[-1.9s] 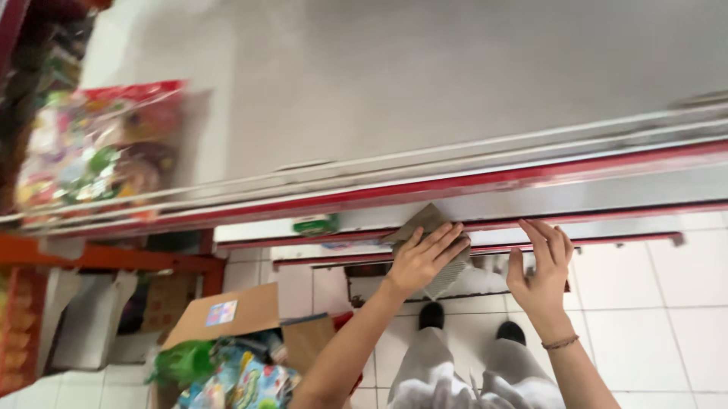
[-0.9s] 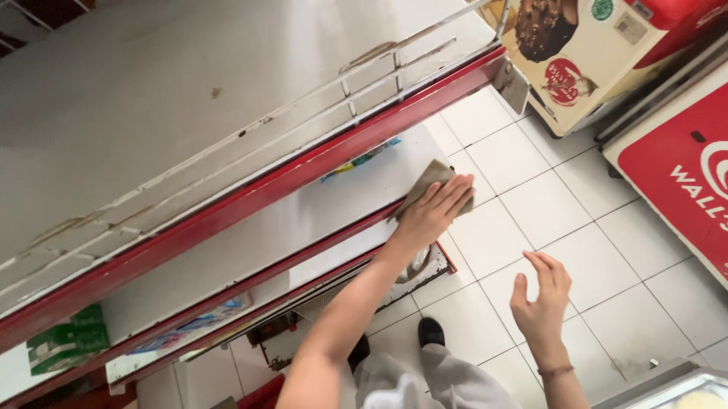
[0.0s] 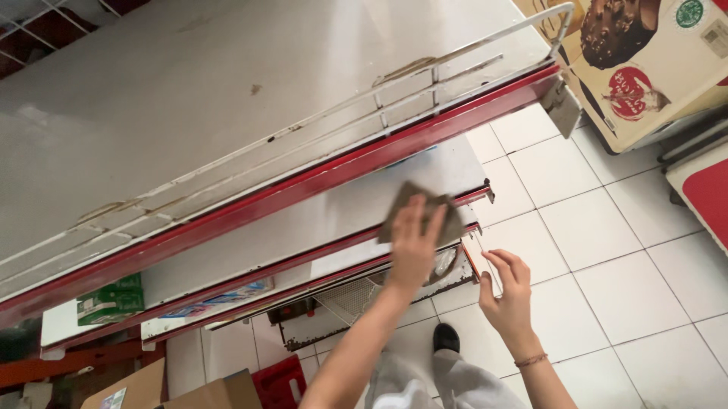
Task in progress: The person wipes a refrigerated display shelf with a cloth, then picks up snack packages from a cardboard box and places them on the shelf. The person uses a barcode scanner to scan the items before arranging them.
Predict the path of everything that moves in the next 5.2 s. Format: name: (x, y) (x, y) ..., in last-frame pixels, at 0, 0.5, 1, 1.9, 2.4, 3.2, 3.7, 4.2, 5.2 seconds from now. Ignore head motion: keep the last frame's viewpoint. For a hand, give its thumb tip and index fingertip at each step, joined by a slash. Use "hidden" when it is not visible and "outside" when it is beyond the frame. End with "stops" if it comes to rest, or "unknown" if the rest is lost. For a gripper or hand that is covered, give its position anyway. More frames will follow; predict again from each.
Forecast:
olive-brown cloth: (419, 214) (472, 210) (331, 262) (275, 289) (179, 336) (69, 398) (105, 361) (47, 375) (106, 372)
left hand: (426, 234)/(439, 206) (464, 232)/(482, 213) (321, 271)/(328, 253) (269, 297)/(275, 278) (177, 346)/(177, 323) (66, 404)/(44, 383) (132, 368)/(125, 342) (80, 387)/(68, 361) (120, 386)/(115, 366)
right hand: (485, 274)/(485, 254) (505, 280)/(506, 260) (435, 273)/(430, 253) (372, 314)/(362, 298) (281, 373)/(269, 360) (185, 369)/(174, 332) (194, 369)/(184, 344) (183, 372)/(170, 343) (183, 375)/(165, 345)

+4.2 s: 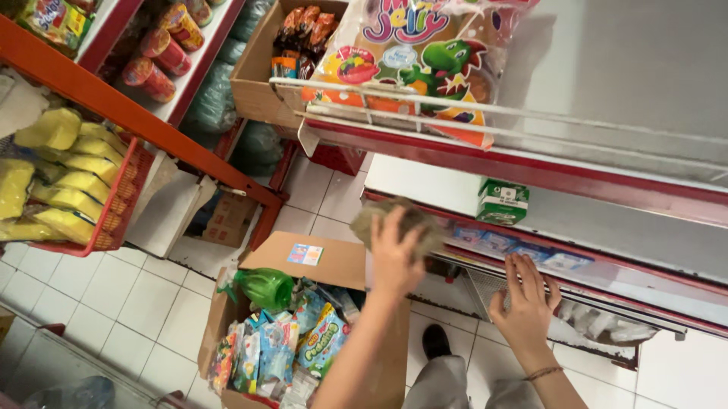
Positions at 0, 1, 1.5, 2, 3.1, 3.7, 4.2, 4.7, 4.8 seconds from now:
olive-brown cloth: (396, 226) (453, 257) (456, 257) (632, 267) outside outside (622, 408) (380, 385) (361, 371)
left hand: (417, 253)/(426, 225) (458, 274)/(470, 255) (453, 265)/(468, 244) (609, 285)/(642, 258) outside outside (585, 372)/(569, 326) (356, 368)/(352, 342) (328, 356)/(311, 339)
right hand: (503, 290)/(509, 257) (507, 293)/(511, 259) (515, 297)/(521, 260) (667, 303)/(678, 275) outside outside (623, 367)/(596, 337) (402, 359)/(394, 332) (377, 353)/(372, 328)

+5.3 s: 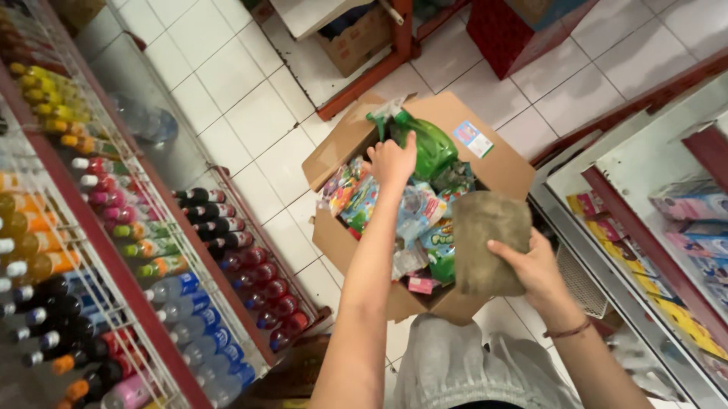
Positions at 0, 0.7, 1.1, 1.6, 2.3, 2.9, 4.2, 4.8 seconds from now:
olive-brown cloth: (491, 242) (407, 209) (419, 205) stops
green checked cloth: (456, 178) (456, 178) (409, 147) (447, 143) (529, 177) (579, 239) outside outside
green spray bottle: (424, 144) (378, 123) (341, 157) (372, 142) (410, 139) stops
left hand: (413, 136)/(394, 150) (359, 120)/(340, 114) (347, 169)/(330, 155) (383, 154)/(372, 136) (425, 163)/(430, 138) (561, 212)/(563, 167) outside outside
right hand: (490, 244)/(496, 225) (415, 213)/(421, 186) (413, 163)/(424, 139) (466, 134)/(462, 126) (572, 183)/(547, 156) (587, 283)/(610, 241) outside outside

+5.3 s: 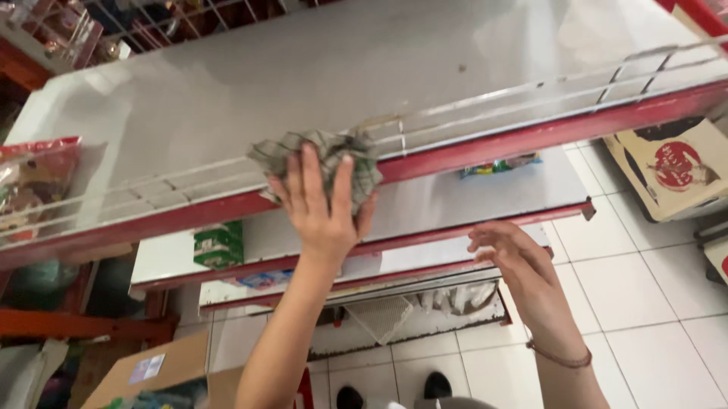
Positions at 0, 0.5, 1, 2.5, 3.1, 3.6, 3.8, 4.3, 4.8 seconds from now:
green checked cloth: (318, 167) (551, 124) (702, 95) (454, 156) (651, 108) (311, 212) (252, 239) (239, 252) (73, 258)
left hand: (374, 189)/(346, 154) (578, 152)/(612, 121) (710, 138)/outside (464, 182)/(484, 166) (658, 140)/(700, 101) (322, 233)/(325, 203) (271, 255)/(251, 225) (257, 264)/(242, 232) (100, 277)/(43, 252)
right hand: (501, 249)/(482, 229) (621, 220)/(605, 197) (693, 224)/(679, 198) (582, 256)/(552, 236) (648, 241)/(622, 221) (511, 239)/(492, 223) (453, 254)/(436, 243) (373, 280)/(358, 267) (248, 263)/(237, 241)

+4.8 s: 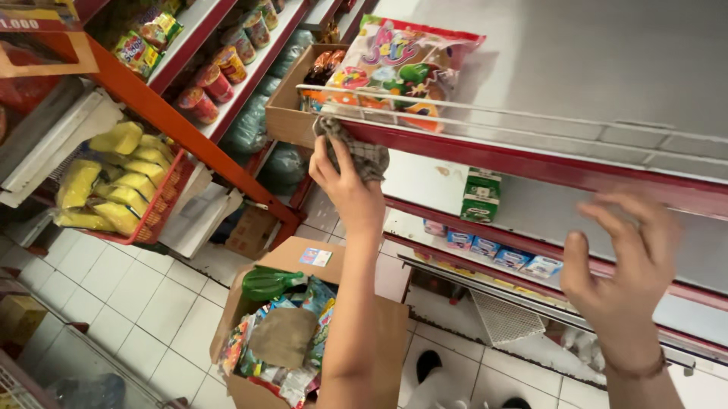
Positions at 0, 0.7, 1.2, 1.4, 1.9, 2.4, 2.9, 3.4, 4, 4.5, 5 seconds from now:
green checked cloth: (355, 150) (433, 185) (477, 201) (390, 190) (448, 200) (396, 190) (617, 176) outside outside outside hidden
left hand: (364, 176)/(340, 136) (434, 196)/(445, 164) (474, 217)/(490, 184) (394, 191)/(396, 158) (449, 210)/(463, 178) (397, 196)/(402, 163) (631, 184)/(642, 152) outside outside outside unknown
right hand: (577, 233)/(583, 206) (547, 211)/(526, 203) (547, 214)/(526, 205) (556, 219)/(532, 210) (555, 222)/(537, 216) (545, 212)/(538, 207) (697, 232)/(698, 212) outside outside outside unknown

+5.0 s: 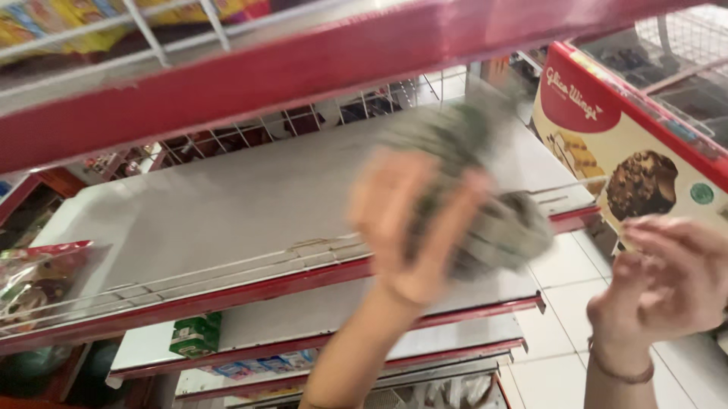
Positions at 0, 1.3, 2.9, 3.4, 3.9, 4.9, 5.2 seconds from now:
green checked cloth: (466, 187) (161, 108) outside outside outside outside (83, 181)
left hand: (495, 206)/(481, 174) (182, 144)/(125, 76) outside outside outside outside (77, 172)/(52, 126)
right hand: (630, 249)/(639, 234) (277, 146)/(262, 63) unknown

